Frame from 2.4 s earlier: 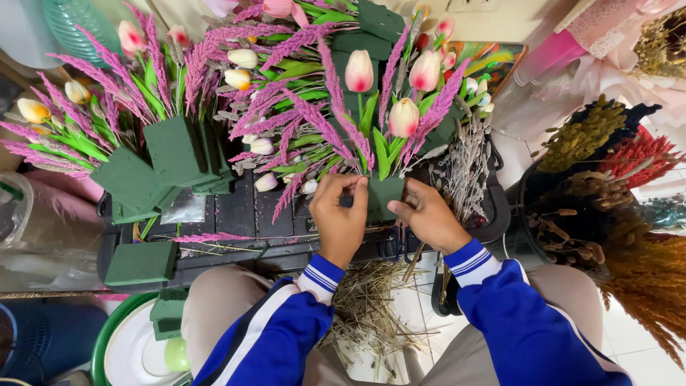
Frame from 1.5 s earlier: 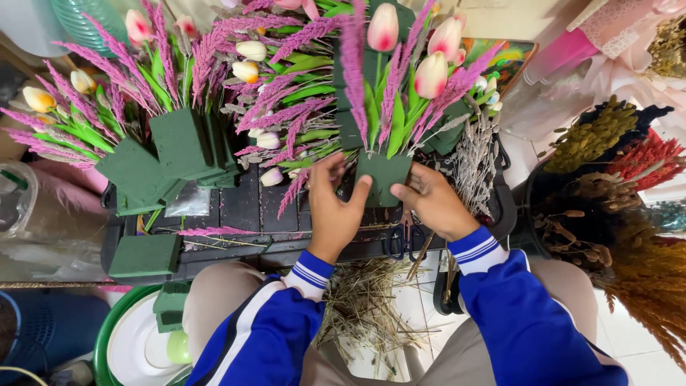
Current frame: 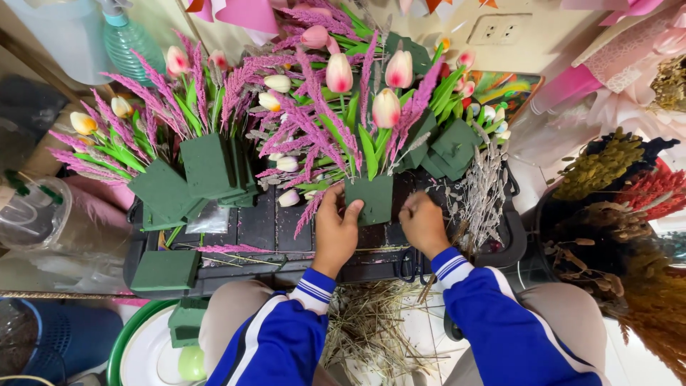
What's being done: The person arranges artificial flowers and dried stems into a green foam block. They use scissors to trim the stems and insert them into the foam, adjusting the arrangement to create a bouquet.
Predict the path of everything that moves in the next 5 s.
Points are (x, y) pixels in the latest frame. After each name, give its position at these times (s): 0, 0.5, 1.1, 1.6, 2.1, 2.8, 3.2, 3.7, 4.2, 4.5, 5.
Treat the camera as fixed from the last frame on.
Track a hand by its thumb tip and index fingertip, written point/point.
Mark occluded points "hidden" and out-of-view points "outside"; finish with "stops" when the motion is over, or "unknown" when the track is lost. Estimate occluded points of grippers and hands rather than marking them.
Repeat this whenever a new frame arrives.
green foam block with tulips and pink stems: (369, 199) (384, 206) (399, 214) (400, 215) (403, 216) (402, 217) (403, 216) (401, 217) (398, 214) (374, 199) (356, 196)
small gray dried sprig: hidden (453, 181) (457, 167) (460, 168) (451, 170) (457, 173) (458, 172) (460, 173) (396, 147) stops
left hand: (357, 200)/(350, 185) (369, 206)/(364, 192) (386, 215)/(380, 200) (389, 216)/(383, 200) (390, 216)/(386, 201) (392, 216)/(387, 200) (392, 216)/(387, 200) (389, 217)/(386, 201) (386, 213)/(379, 198) (362, 202)/(355, 185) (338, 202)/(331, 188)
right hand: (403, 212)/(405, 209) (433, 187)/(430, 179) (432, 182)/(433, 183) (432, 179)/(431, 184) (428, 183)/(425, 191) (427, 182)/(421, 189) (427, 183)/(423, 184) (419, 187)/(420, 190) (415, 195)/(427, 182) (493, 171)/(496, 162) (444, 218)/(457, 216)

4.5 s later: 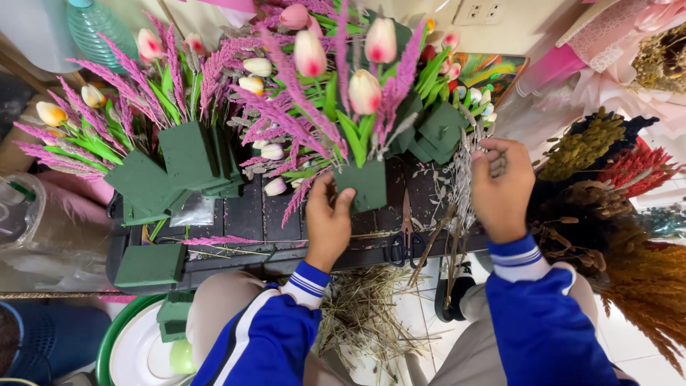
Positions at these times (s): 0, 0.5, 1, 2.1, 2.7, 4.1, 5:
green foam block with tulips and pink stems: (361, 186) (344, 183) (345, 183) (346, 183) (340, 184) (383, 199) (385, 200)
left hand: (350, 189)/(342, 172) (326, 190)/(318, 175) (329, 188)/(321, 174) (330, 188)/(321, 173) (327, 188)/(319, 173) (376, 199)/(366, 187) (379, 201)/(370, 188)
right hand: (480, 153)/(483, 144) (433, 203)/(445, 201) (436, 200)/(442, 201) (414, 209)/(407, 208) (379, 195)/(376, 191) (399, 179)/(395, 177) (402, 168)/(400, 180)

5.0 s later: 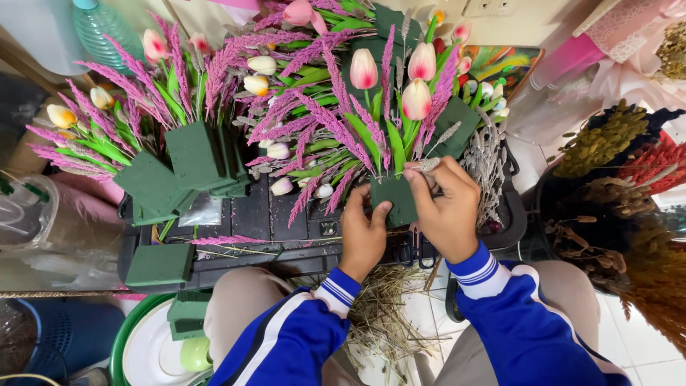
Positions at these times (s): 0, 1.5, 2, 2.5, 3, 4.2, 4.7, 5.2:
green foam block with tulips and pink stems: (393, 199) (388, 199) (389, 199) (391, 192) (385, 194) (367, 198) (374, 198) (378, 197)
branched gray dried stem: hidden hidden hidden hidden hidden hidden (485, 174) (521, 150)
small gray dried sprig: (421, 166) (398, 163) (405, 166) hidden hidden hidden hidden hidden
left hand: (387, 201)/(377, 187) (387, 201)/(377, 186) (388, 205)/(380, 188) (373, 193)/(365, 173) (359, 197)/(354, 182) (352, 199)/(345, 189) (358, 204)/(337, 190) (377, 217)/(358, 205)
right hand: (410, 167)/(408, 180) (402, 179)/(402, 182) (402, 179)/(404, 185) (408, 186)/(411, 182) (421, 190)/(418, 189) (491, 207)/(490, 207) (481, 205)/(483, 203) (511, 191)/(514, 191)

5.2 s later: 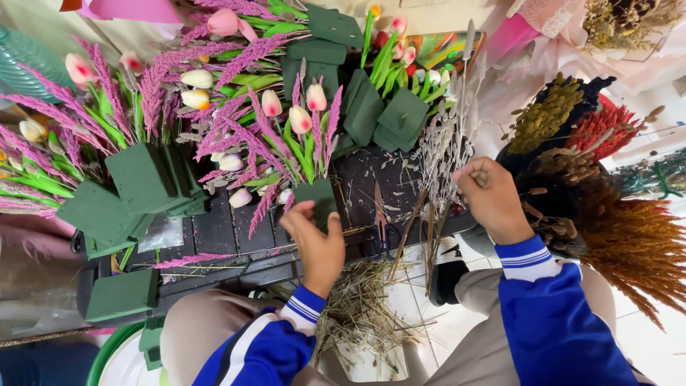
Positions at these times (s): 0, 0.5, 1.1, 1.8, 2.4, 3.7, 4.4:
scissors with dark blue handles: (381, 223) (381, 223) (381, 223) (379, 217) (399, 219) (374, 250) (400, 240)
branched gray dried stem: (463, 134) (407, 167) (352, 140) (346, 141) stops
left hand: (334, 217)/(313, 207) (400, 232)/(399, 221) (356, 213)/(355, 207) (348, 206)/(346, 201) (343, 205)/(343, 199) (349, 191)/(346, 182) (357, 186)/(354, 179)
right hand: (459, 174)/(462, 175) (410, 192)/(412, 190) (400, 232)/(404, 228) (384, 238)/(392, 221) (397, 228)/(406, 211) (388, 270)/(388, 251) (385, 266)/(388, 258)

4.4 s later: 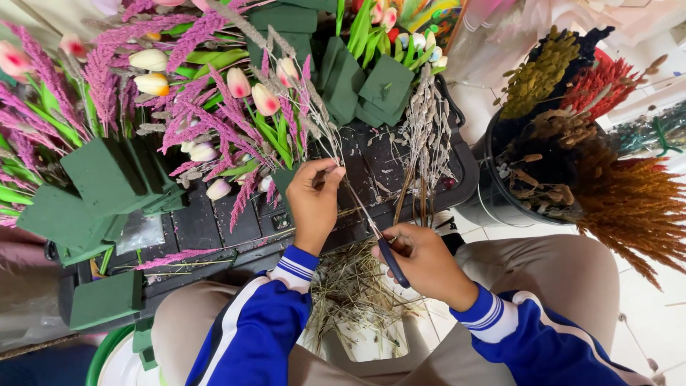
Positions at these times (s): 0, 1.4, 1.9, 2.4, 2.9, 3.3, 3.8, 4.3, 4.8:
scissors with dark blue handles: (377, 235) (391, 219) (382, 238) (379, 245) (387, 247) (393, 233) (387, 241) (382, 237) (370, 235)
branched gray dried stem: (319, 123) (308, 124) (308, 120) (318, 122) (335, 123) (343, 128) (358, 128) stops
left hand: (339, 168)/(336, 160) (333, 170)/(330, 168) (329, 177)/(330, 169) (328, 176)/(327, 160) (334, 179)/(335, 159) (349, 188)/(344, 172) (348, 201)/(357, 195) (342, 200)/(351, 196) (336, 198)/(339, 196)
right hand: (375, 252)/(378, 242) (385, 221)/(388, 220) (381, 237)/(383, 227) (377, 249)/(375, 235) (377, 244)/(373, 238) (384, 235)/(380, 223) (383, 223)/(380, 228) (382, 222)/(381, 220) (376, 229)/(384, 223)

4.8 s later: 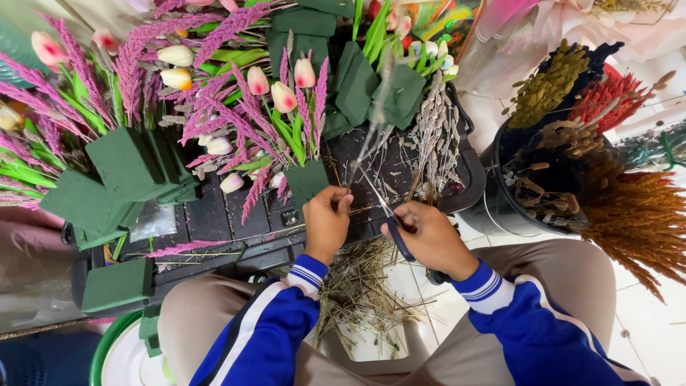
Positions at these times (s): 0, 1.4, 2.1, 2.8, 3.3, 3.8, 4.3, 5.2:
scissors with dark blue handles: (388, 216) (396, 210) (397, 191) (377, 225) (414, 225) (407, 241) (389, 301) (368, 314)
branched gray dried stem: (372, 129) (381, 132) (388, 135) (331, 168) (284, 160) (266, 167) (306, 168) (290, 134)
left hand: (346, 196)/(349, 193) (355, 198)/(354, 197) (395, 226)/(387, 216) (357, 208)/(353, 205) (317, 185)/(316, 182) (304, 187)/(303, 181) (343, 205)/(340, 209) (303, 171)/(310, 165)
right hand: (384, 226)/(392, 221) (390, 214)/(392, 221) (383, 205)/(395, 185) (371, 250)/(381, 225) (397, 238)/(410, 221) (395, 257)/(401, 239) (386, 300)/(380, 312) (359, 308)/(364, 323)

